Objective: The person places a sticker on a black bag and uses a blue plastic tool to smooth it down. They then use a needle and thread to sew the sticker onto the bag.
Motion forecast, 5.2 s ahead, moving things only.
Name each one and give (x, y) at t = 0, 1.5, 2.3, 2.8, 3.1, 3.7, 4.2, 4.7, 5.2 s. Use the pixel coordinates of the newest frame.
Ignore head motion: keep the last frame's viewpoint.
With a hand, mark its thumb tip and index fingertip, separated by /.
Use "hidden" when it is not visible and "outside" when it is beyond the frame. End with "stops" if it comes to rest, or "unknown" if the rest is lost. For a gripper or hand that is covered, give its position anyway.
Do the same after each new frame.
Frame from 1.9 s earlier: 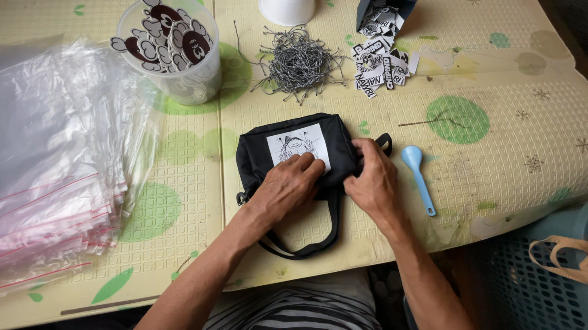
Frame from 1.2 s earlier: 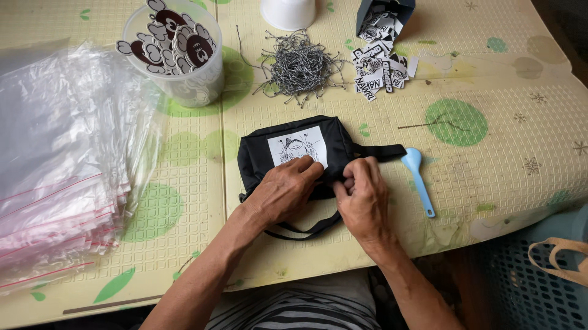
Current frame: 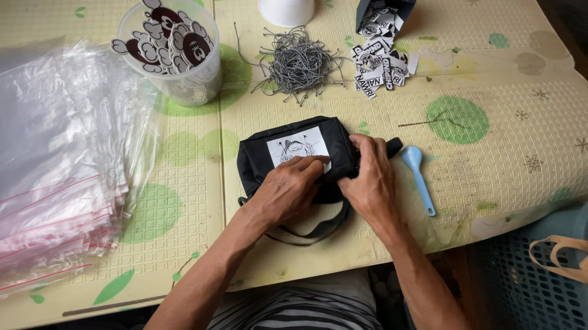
left hand: (317, 183)/(320, 177) (323, 185)/(322, 180) (320, 190)/(323, 176) (324, 191)/(328, 173) (325, 190)/(331, 171) (320, 187)/(322, 172) (323, 191)/(329, 175) (335, 171)/(331, 165) (329, 174)/(341, 156)
right hand: (338, 172)/(354, 139) (262, 227)/(299, 155) (346, 183)/(346, 179) (341, 158)/(352, 150) (339, 157)/(354, 152) (339, 187)/(364, 160) (352, 172)/(356, 164) (350, 166)/(357, 152) (347, 187)/(362, 169)

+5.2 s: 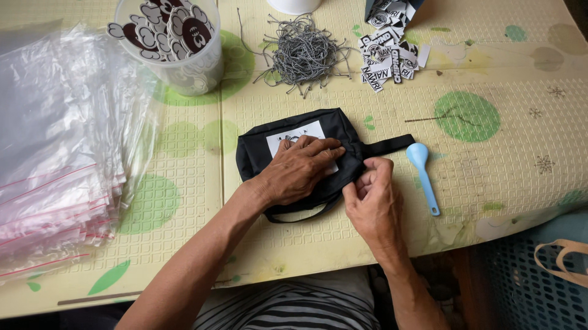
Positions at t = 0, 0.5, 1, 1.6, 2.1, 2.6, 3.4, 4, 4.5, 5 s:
left hand: (332, 170)/(346, 151) (325, 181)/(339, 157) (319, 179)/(335, 160) (319, 178)/(335, 164) (333, 197)/(330, 176) (324, 195)/(334, 179) (320, 194)/(327, 182) (318, 190)/(325, 177) (325, 185)/(321, 181) (324, 189)/(323, 181)
right hand: (351, 183)/(366, 165) (362, 177)/(367, 170) (315, 209)/(321, 200) (312, 205)/(317, 201) (338, 195)/(354, 195) (352, 186)/(362, 179) (362, 173)/(363, 173) (361, 167)/(365, 149) (355, 185)/(368, 174) (354, 181)/(360, 182)

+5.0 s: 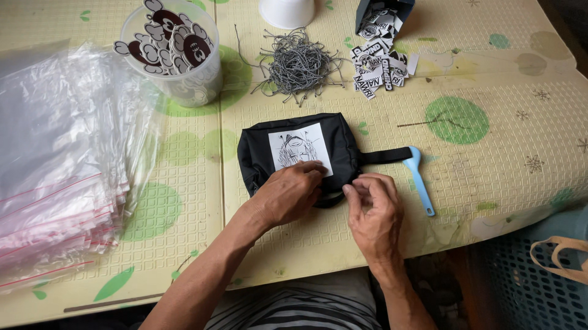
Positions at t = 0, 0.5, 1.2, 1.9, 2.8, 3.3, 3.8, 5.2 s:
left hand: (321, 193)/(320, 186) (319, 183)/(314, 184) (319, 181)/(315, 183) (318, 195)/(322, 189) (324, 186)/(315, 176) (307, 181)/(295, 145) (304, 180)/(288, 135) (296, 177)/(283, 134)
right hand: (348, 184)/(354, 185) (322, 190)/(333, 190) (322, 192)/(331, 190) (339, 193)/(344, 197) (343, 171)/(349, 165) (309, 164)/(324, 131) (304, 159)/(322, 127) (359, 161)/(351, 151)

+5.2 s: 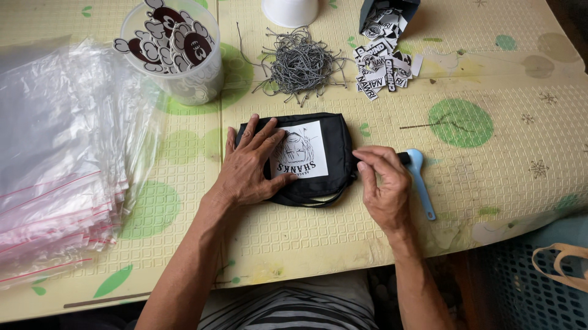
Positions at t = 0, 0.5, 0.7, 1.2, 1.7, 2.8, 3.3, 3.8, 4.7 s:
thin grey tag string: hidden hidden hidden hidden hidden (344, 82) (338, 70) (366, 49) (315, 138)
left hand: (295, 178)/(284, 134) (329, 197)/(330, 186) (326, 188)/(330, 185) (326, 186)/(328, 184) (325, 181)/(321, 170) (326, 186)/(327, 183) (326, 185)/(325, 182) (322, 184)/(325, 181) (315, 155)/(317, 150)
right hand: (359, 163)/(352, 153) (343, 188)/(352, 173) (345, 189)/(354, 173) (344, 189)/(352, 172) (346, 184)/(345, 184) (351, 83)/(351, 84) (348, 76)/(343, 81) (394, 33)/(381, 28) (324, 129)/(323, 136)

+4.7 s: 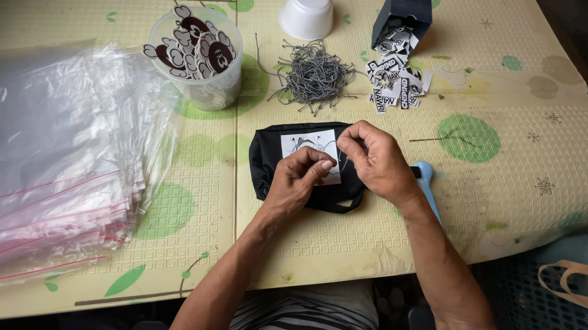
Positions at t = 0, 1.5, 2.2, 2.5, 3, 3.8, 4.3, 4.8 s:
thin grey tag string: (333, 147) (306, 155) (305, 157) (306, 158) (304, 156) (307, 159) (309, 151) (312, 151)
left hand: (331, 163)/(333, 159) (299, 139)/(299, 132) (302, 140)/(301, 132) (302, 139)/(298, 129) (297, 137)/(291, 126) (300, 139)/(288, 130) (308, 142)/(299, 134) (309, 142)/(303, 134)
right hand: (342, 138)/(340, 145) (312, 164)/(310, 161) (309, 169)/(307, 163) (310, 169)/(312, 162) (309, 172)/(312, 164) (312, 173)/(313, 164) (310, 163)/(312, 150) (316, 156)/(316, 155)

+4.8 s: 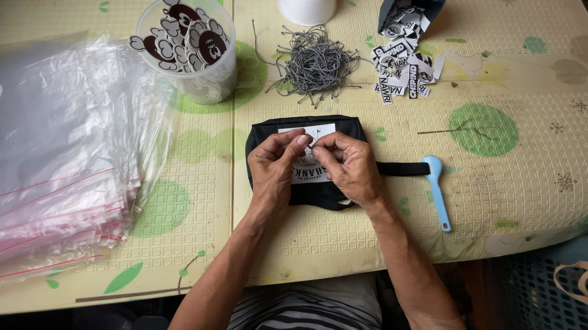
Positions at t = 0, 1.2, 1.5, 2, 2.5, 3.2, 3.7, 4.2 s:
thin grey tag string: (310, 147) (308, 143) (308, 142) (306, 142) (312, 142) (349, 202) (362, 198) (363, 200)
left hand: (306, 137)/(300, 129) (306, 142)/(297, 134) (304, 140)/(297, 132) (300, 140)/(296, 130) (307, 144)/(302, 133) (341, 196)/(344, 180) (346, 198)/(352, 194) (339, 194)/(344, 193)
right hand: (315, 152)/(315, 151) (311, 146)/(308, 144) (311, 146)/(306, 147) (313, 144)/(308, 147) (315, 145)/(310, 147) (354, 202)/(351, 206) (366, 202)/(361, 208) (367, 200)/(363, 205)

